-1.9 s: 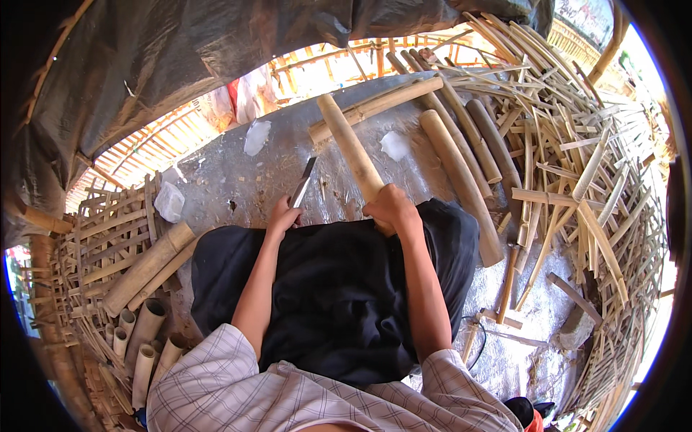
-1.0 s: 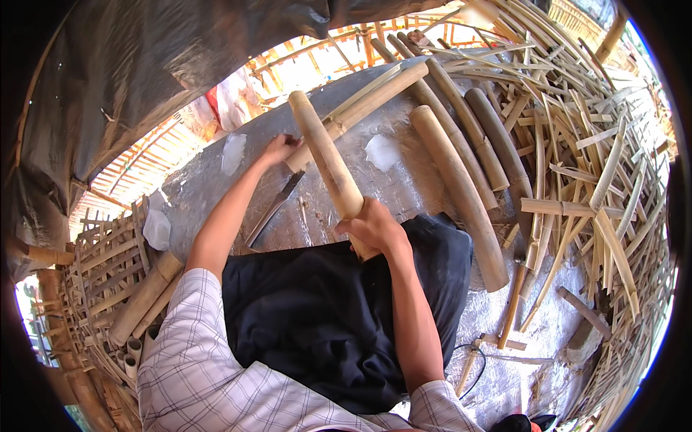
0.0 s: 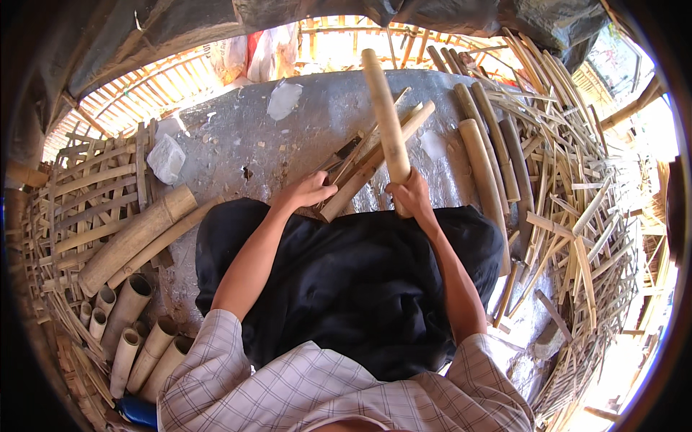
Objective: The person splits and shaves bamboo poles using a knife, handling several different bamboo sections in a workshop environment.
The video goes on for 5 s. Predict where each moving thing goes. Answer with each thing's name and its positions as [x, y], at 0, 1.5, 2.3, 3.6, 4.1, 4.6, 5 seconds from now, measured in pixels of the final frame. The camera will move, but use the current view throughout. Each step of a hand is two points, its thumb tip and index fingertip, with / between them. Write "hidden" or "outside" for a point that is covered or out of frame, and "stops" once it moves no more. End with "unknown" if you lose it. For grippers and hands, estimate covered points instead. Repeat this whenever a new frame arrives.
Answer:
round bamboo tube mallet: [389, 130] [409, 141] stops
wide split bamboo section: [376, 159] [373, 148] [369, 149] [345, 152] [356, 150] [348, 161] [343, 143]
narrow split bamboo slat: [364, 144] [322, 109] [306, 112] [246, 116] [171, 155] [320, 115] [303, 115]
left hand: [336, 188]/[325, 180] [327, 145]/[329, 155] [311, 133]/[321, 141] [254, 119]/[266, 125] [176, 148]/[187, 144] [315, 128]/[326, 140] [306, 131]/[319, 139]
right hand: [388, 186]/[402, 177] [355, 165]/[371, 163] [356, 157]/[372, 158] [335, 159]/[338, 152] [347, 151]/[347, 154] [352, 156]/[360, 159] [322, 184]/[328, 182]

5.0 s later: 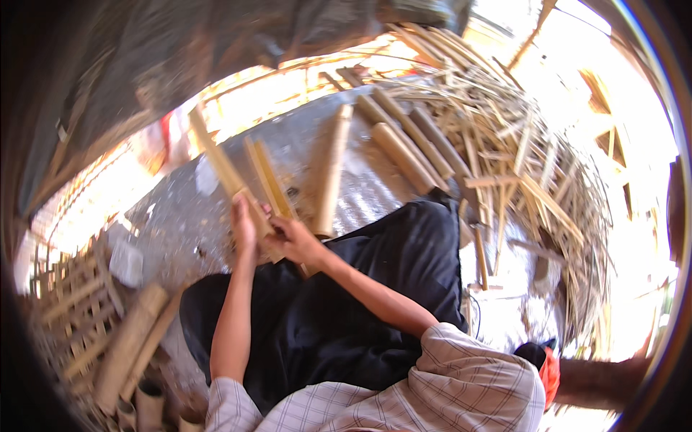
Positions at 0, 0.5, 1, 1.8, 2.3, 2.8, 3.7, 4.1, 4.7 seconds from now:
round bamboo tube mallet: [333, 171] [333, 171] [333, 171] [333, 171] [328, 169] [329, 170] [332, 168] [337, 162] [347, 103]
wide split bamboo section: [275, 194] [271, 206] [269, 204] [284, 209] [285, 204] [207, 155] [221, 166] [223, 166] [251, 147]
narrow split bamboo slat: [231, 181] [423, 154] [521, 145] stops
left hand: [239, 196]/[253, 198] [261, 207]/[267, 218] [254, 207]/[260, 217] [286, 218]/[284, 224] [287, 214]/[280, 209] [239, 181]/[220, 171] [270, 211]/[243, 188] [280, 201]/[259, 179] [297, 203]/[281, 190]
right hand: [269, 238]/[274, 234] [461, 213]/[453, 199] [517, 204]/[518, 202] [326, 215]/[331, 191] [318, 194]/[335, 198] [308, 195]/[318, 198] [310, 193]/[322, 184] [323, 167]/[321, 168] [340, 171]/[325, 138]

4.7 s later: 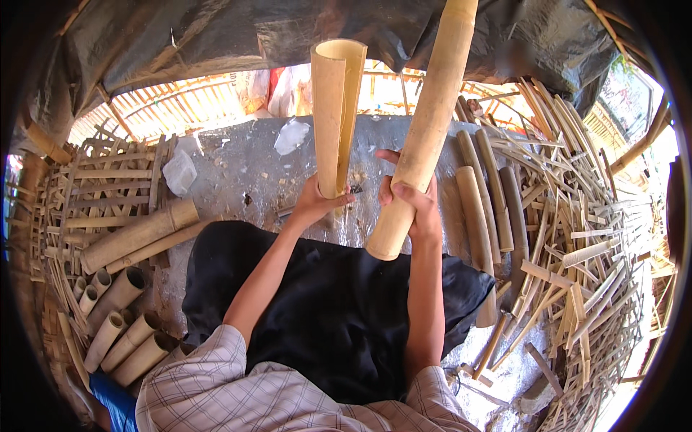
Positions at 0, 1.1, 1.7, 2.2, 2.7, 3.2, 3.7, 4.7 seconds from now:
metal knife: [296, 208] [296, 208] [326, 203] [293, 158] [255, 147] [236, 119] [338, 95] [305, 90]
round bamboo tube mallet: [429, 124] [419, 122] [431, 155] [430, 141] [426, 137] [425, 133] [434, 130] [422, 125]
wide split bamboo section: [335, 130] [339, 113] [383, 128] [374, 127] [366, 132] [361, 132] [367, 128] [355, 130]
left hand: [352, 200]/[345, 181] [345, 189]/[351, 164] [303, 210]/[300, 191] [287, 183]/[275, 175] [267, 167]/[269, 176] [237, 195]/[228, 193] [267, 163]/[272, 162] [240, 153]/[241, 153]
right hand: [397, 188]/[400, 151] [375, 182]/[383, 137] [409, 173]/[410, 142] [400, 177]/[402, 145] [396, 177]/[395, 145] [392, 176]/[390, 148] [391, 175]/[397, 140] [379, 178]/[387, 141]

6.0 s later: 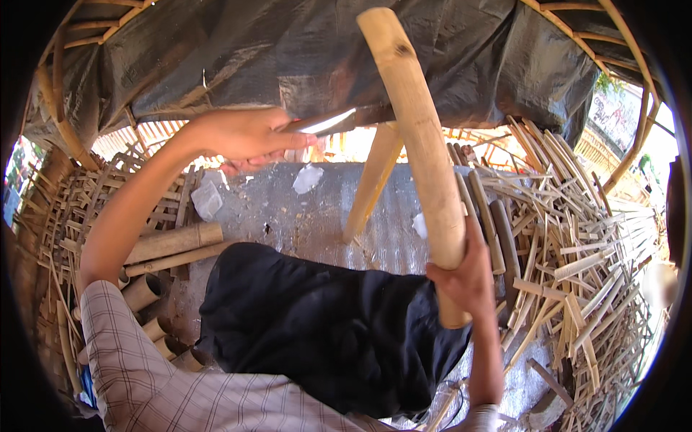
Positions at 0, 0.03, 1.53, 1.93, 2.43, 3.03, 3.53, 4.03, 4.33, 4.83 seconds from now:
metal knife: [330, 122] [327, 122] [306, 118] [306, 128] [324, 130] [337, 150] [333, 149] [328, 152] [323, 161] [330, 174]
round bamboo tube mallet: [428, 160] [430, 163] [547, 137] [388, 181] [500, 130] [529, 138] [408, 191] [396, 177] [399, 199] [391, 207]
wide split bamboo section: [374, 176] [372, 178] [345, 175] [347, 176] [359, 174] [375, 178] [366, 179] [363, 177] [361, 173] [371, 179]
left hand: [318, 144]/[273, 156] [317, 143]/[273, 153] [283, 148]/[266, 143] [283, 157]/[270, 158] [285, 160]/[277, 153] [289, 172]/[285, 163] [282, 173]/[282, 163] [283, 178]/[281, 168] [282, 184]/[281, 172] [290, 194]/[291, 182]
right hand: [432, 261]/[452, 227] [442, 263]/[461, 227] [508, 201]/[537, 114] [429, 270]/[444, 225] [467, 203]/[496, 154] [495, 195]/[522, 140] [438, 268]/[452, 231] [422, 247]/[443, 204] [434, 269]/[446, 230] [416, 266]/[431, 232]

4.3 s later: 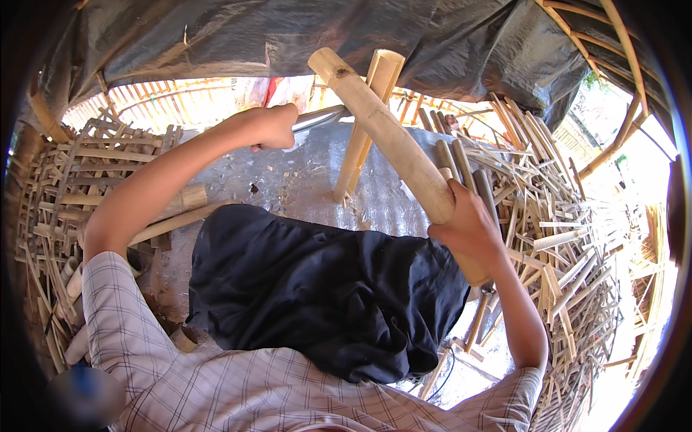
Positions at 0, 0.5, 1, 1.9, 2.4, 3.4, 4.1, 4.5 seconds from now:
metal knife: [325, 117] [331, 131] [331, 134] [362, 160] [352, 172] [348, 177] [345, 174] [333, 165]
round bamboo tube mallet: [404, 159] [395, 167] [419, 150] [426, 132] [408, 148] [391, 152] [394, 156] [541, 106]
wide split bamboo section: [364, 132] [373, 138] [372, 136] [369, 127] [350, 133] [361, 118] [360, 116] [343, 110]
left hand: [281, 139]/[278, 127] [288, 151]/[288, 139] [301, 163]/[293, 151] [354, 186]/[352, 189] [361, 198]/[359, 199] [357, 203]/[348, 206] [353, 202]/[344, 202] [343, 195]/[336, 200]
right hand: [439, 228]/[449, 192] [419, 225]/[433, 193] [425, 252]/[433, 213] [465, 233]/[485, 201] [455, 233]/[467, 186] [464, 214]/[467, 178] [437, 218]/[445, 187] [475, 157]/[484, 140]

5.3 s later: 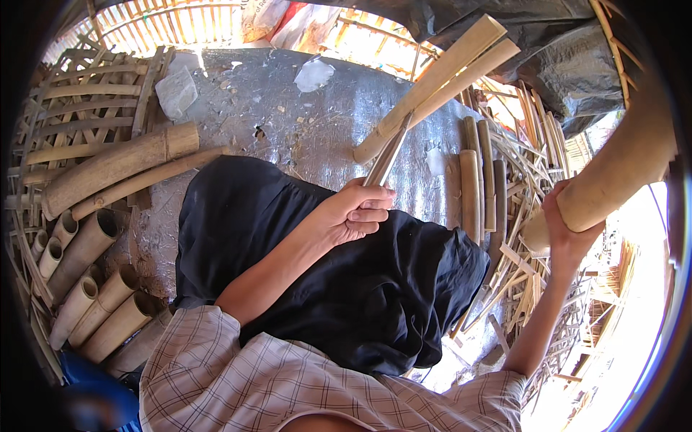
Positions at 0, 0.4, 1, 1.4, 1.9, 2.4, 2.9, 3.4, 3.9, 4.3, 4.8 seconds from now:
metal knife: [389, 154] [393, 162] [384, 149] [390, 162] [378, 160] [373, 164] [358, 193] [356, 195] [373, 150] [339, 110] [300, 79]
round bamboo tube mallet: [605, 178] [436, 145] [463, 149] [447, 147] [424, 171] [518, 146] [406, 189] [405, 202] [450, 161] [365, 135] [332, 102]
wide split bamboo section: [432, 90] [441, 96] [427, 80] [448, 99] [435, 92] [431, 98] [375, 55] [357, 84] [357, 84] [357, 84] hidden
thin bamboo strip: hidden hidden hidden hidden hidden hidden [329, 116] [308, 127] stops
left hand: [392, 192]/[384, 194] [395, 194]/[384, 195] [385, 187]/[377, 188] [389, 193]/[381, 192] [373, 184]/[360, 187] [366, 195]/[361, 194] [353, 226]/[340, 227] [346, 227]/[329, 228] [367, 185]/[359, 179] [355, 143]/[356, 137] [335, 113]/[331, 107]
right hand: [543, 201]/[557, 185] [459, 221]/[473, 187] [465, 212]/[483, 189] [498, 221]/[505, 187] [445, 237]/[460, 208] [509, 214]/[524, 186] [434, 236]/[437, 213] [448, 243]/[446, 225] [464, 224]/[476, 205] [351, 180]/[361, 170] [354, 144]/[352, 138]

